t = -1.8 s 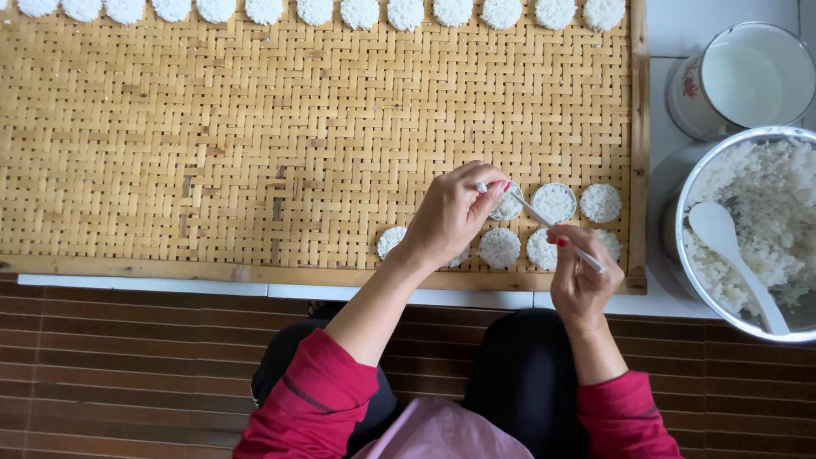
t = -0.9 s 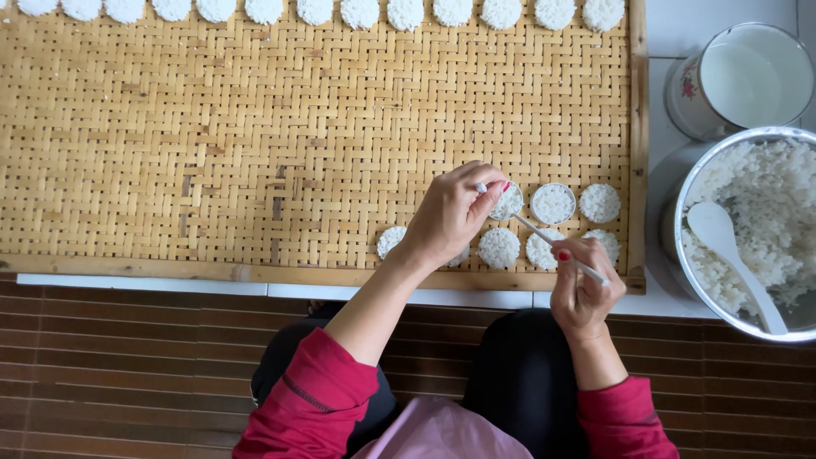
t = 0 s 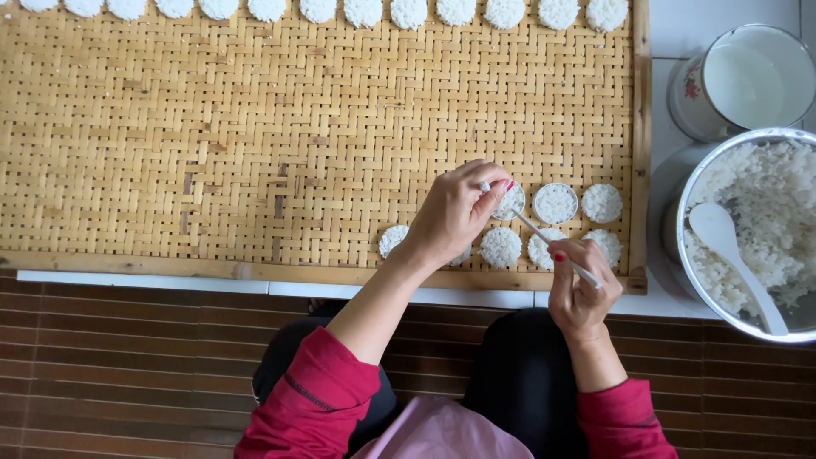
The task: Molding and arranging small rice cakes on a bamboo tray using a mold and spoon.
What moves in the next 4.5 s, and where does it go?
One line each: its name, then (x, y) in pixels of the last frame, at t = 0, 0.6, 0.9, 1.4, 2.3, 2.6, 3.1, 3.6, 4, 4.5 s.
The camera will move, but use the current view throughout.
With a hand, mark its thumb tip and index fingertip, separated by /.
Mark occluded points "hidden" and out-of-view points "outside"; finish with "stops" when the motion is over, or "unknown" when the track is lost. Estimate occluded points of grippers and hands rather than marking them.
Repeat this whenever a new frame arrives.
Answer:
white chopstick: (556, 247) (567, 238) (565, 240) (555, 232) (563, 227) (550, 223) (555, 227) (555, 228) (554, 221) (567, 230)
right hand: (561, 248)/(549, 248) (587, 242)/(565, 238) (584, 241)/(563, 238) (575, 235)/(558, 232) (571, 232)/(558, 224) (560, 230)/(548, 222) (562, 230)/(549, 225) (566, 231)/(550, 226) (570, 227)/(555, 222) (586, 232)/(565, 225)

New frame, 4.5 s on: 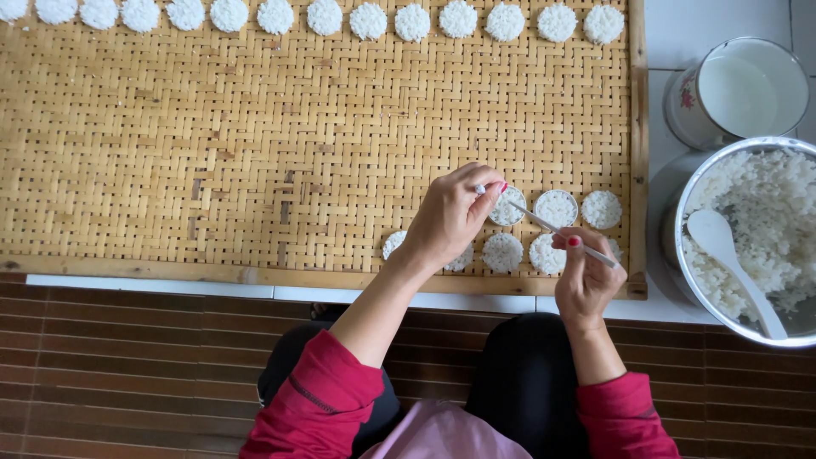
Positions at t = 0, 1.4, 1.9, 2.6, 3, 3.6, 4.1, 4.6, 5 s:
white chopstick: (561, 233) (574, 241) (578, 237) (563, 228) (561, 229) (548, 223) (555, 231) (570, 239) (561, 247)
right hand: (579, 235)/(559, 229) (596, 240)/(572, 242) (593, 237)/(574, 237) (573, 230)/(559, 227) (568, 231)/(553, 228) (558, 225)/(544, 224) (565, 233)/(549, 233) (580, 242)/(565, 241) (567, 245)/(552, 246)

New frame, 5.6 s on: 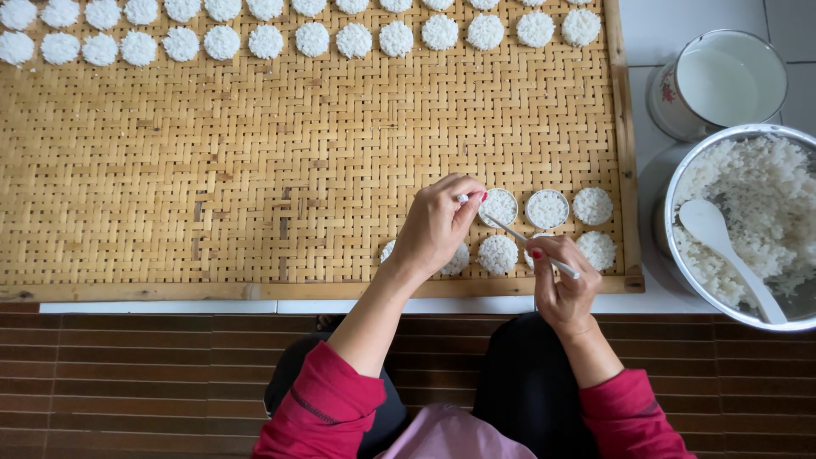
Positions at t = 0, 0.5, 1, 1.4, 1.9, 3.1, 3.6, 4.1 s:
white chopstick: (530, 245) (542, 237) (530, 279) (486, 228) (476, 210) stops
white chopstick: (465, 199) (465, 198) (494, 227) (468, 224) (459, 218) stops
round ring mold: (547, 209) (547, 209) (547, 209) (547, 209) (563, 204) stops
left hand: (479, 192)/(487, 193) (479, 193)/(486, 193) (502, 239)/(508, 239) (489, 227)/(501, 224) (475, 209)/(490, 199) stops
right hand: (539, 247)/(527, 248) (549, 238)/(537, 238) (525, 270)/(516, 260) (553, 228)/(569, 204) (544, 219)/(580, 175) (547, 207)/(570, 185) (540, 213)/(577, 191) (537, 213)/(579, 192)

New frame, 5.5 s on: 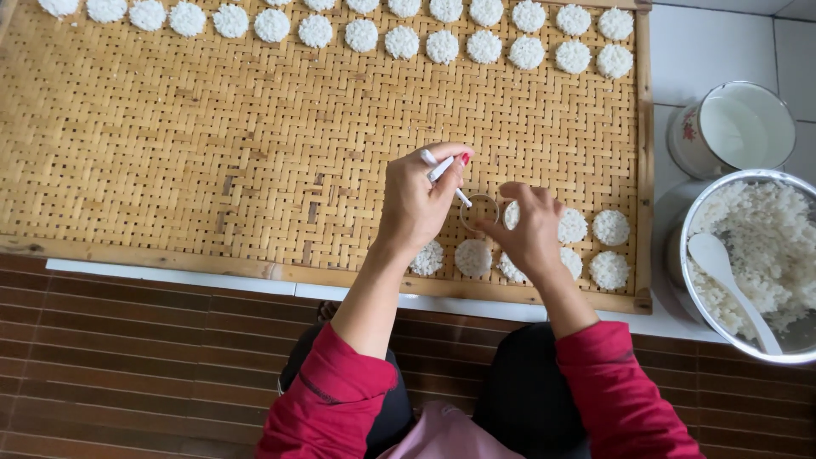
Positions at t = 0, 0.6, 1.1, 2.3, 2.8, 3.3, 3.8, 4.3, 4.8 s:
white chopstick: (445, 167) (452, 164) (450, 166) (448, 164) (452, 170) (457, 169) stops
white chopstick: (447, 181) (454, 180) (450, 180) (456, 182) (462, 188) (466, 187) stops
white plastic rice spoon: (728, 282) (728, 282) (728, 282) (728, 282) (778, 258) (766, 247) (766, 286) (723, 271) (715, 261)
left hand: (461, 157)/(473, 149) (466, 160)/(478, 152) (465, 156)/(476, 150) (472, 168)/(483, 150) (475, 170)/(485, 165) (481, 170)/(490, 165) (481, 172)/(492, 162) (486, 171)/(496, 166) (485, 172)/(495, 169)
right hand: (478, 219)/(504, 189) (555, 210)/(553, 208) (495, 223)/(476, 209) (750, 285)/(765, 278) (790, 286)/(793, 274) (780, 274)/(780, 259) (780, 311)/(780, 310) (731, 298)/(736, 287) (722, 294)/(724, 280)

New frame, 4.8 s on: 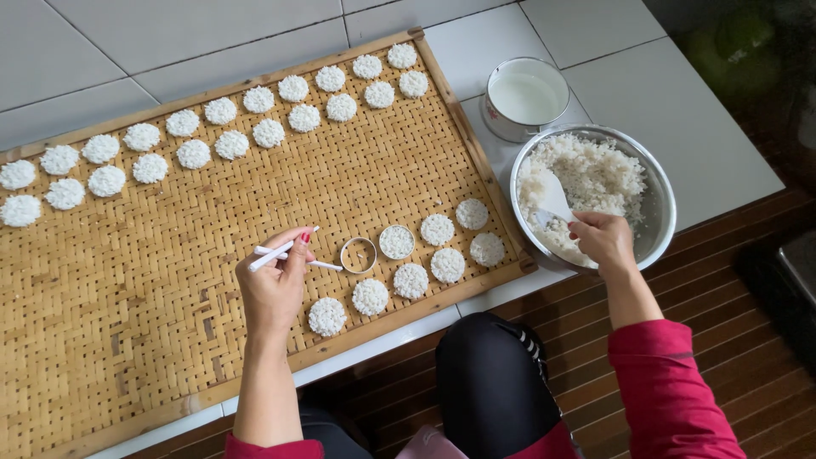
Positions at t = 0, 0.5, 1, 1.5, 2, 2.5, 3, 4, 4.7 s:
white chopstick: (283, 247) (279, 250) (277, 248) (282, 245) (289, 247) (298, 238) (306, 236) (293, 245) (281, 242)
white chopstick: (298, 259) (294, 262) (294, 261) (297, 259) (300, 267) (310, 270) (312, 270) (305, 278) (292, 272)
white plastic rice spoon: (561, 208) (558, 218) (567, 218) (571, 219) (412, 246) (375, 253) (365, 249) (542, 234) (531, 239)
left hand: (303, 239)/(313, 232) (299, 242)/(308, 235) (298, 241)/(302, 229) (300, 240)/(306, 228) (300, 242)/(308, 238) (306, 240)/(315, 236) (314, 242)/(325, 249) (308, 252)/(314, 247) (291, 245)/(302, 239)
right hand: (574, 232)/(573, 220) (577, 245)/(574, 235) (591, 241)/(586, 237) (602, 247)/(592, 243) (442, 268)/(436, 250) (402, 269)/(391, 254) (404, 265)/(390, 255) (561, 242)/(562, 232) (433, 215)/(431, 213)

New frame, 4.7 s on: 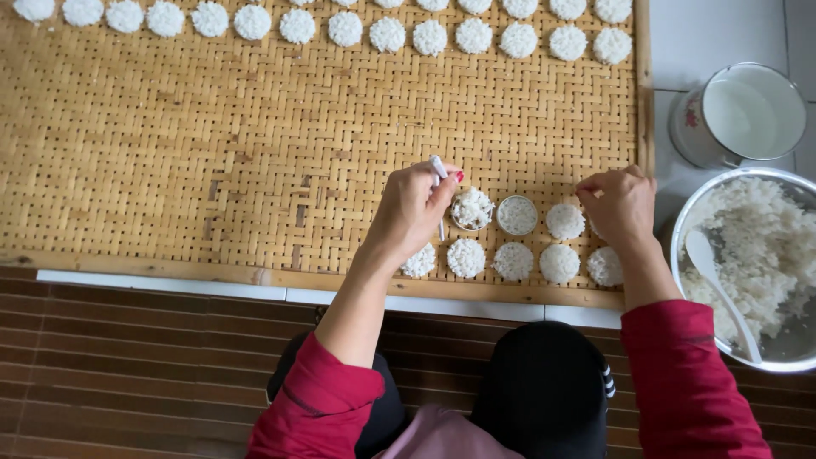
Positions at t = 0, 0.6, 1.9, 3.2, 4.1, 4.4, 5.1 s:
white chopstick: (441, 168) (441, 169) (533, 211) (497, 233) (498, 238) (497, 247) (508, 244)
white chopstick: (439, 205) (433, 198) (436, 182) (444, 188) (450, 192) stops
left hand: (452, 177)/(462, 174) (450, 176)/(453, 190) (457, 164)/(459, 167) (462, 173)/(463, 178) (462, 180)/(465, 188) stops
right hand: (581, 194)/(581, 190) (482, 210)/(480, 206) (547, 217)/(535, 211) (508, 240)/(499, 238) (505, 246)/(496, 242) (504, 252)/(494, 248) (515, 255)/(508, 251)

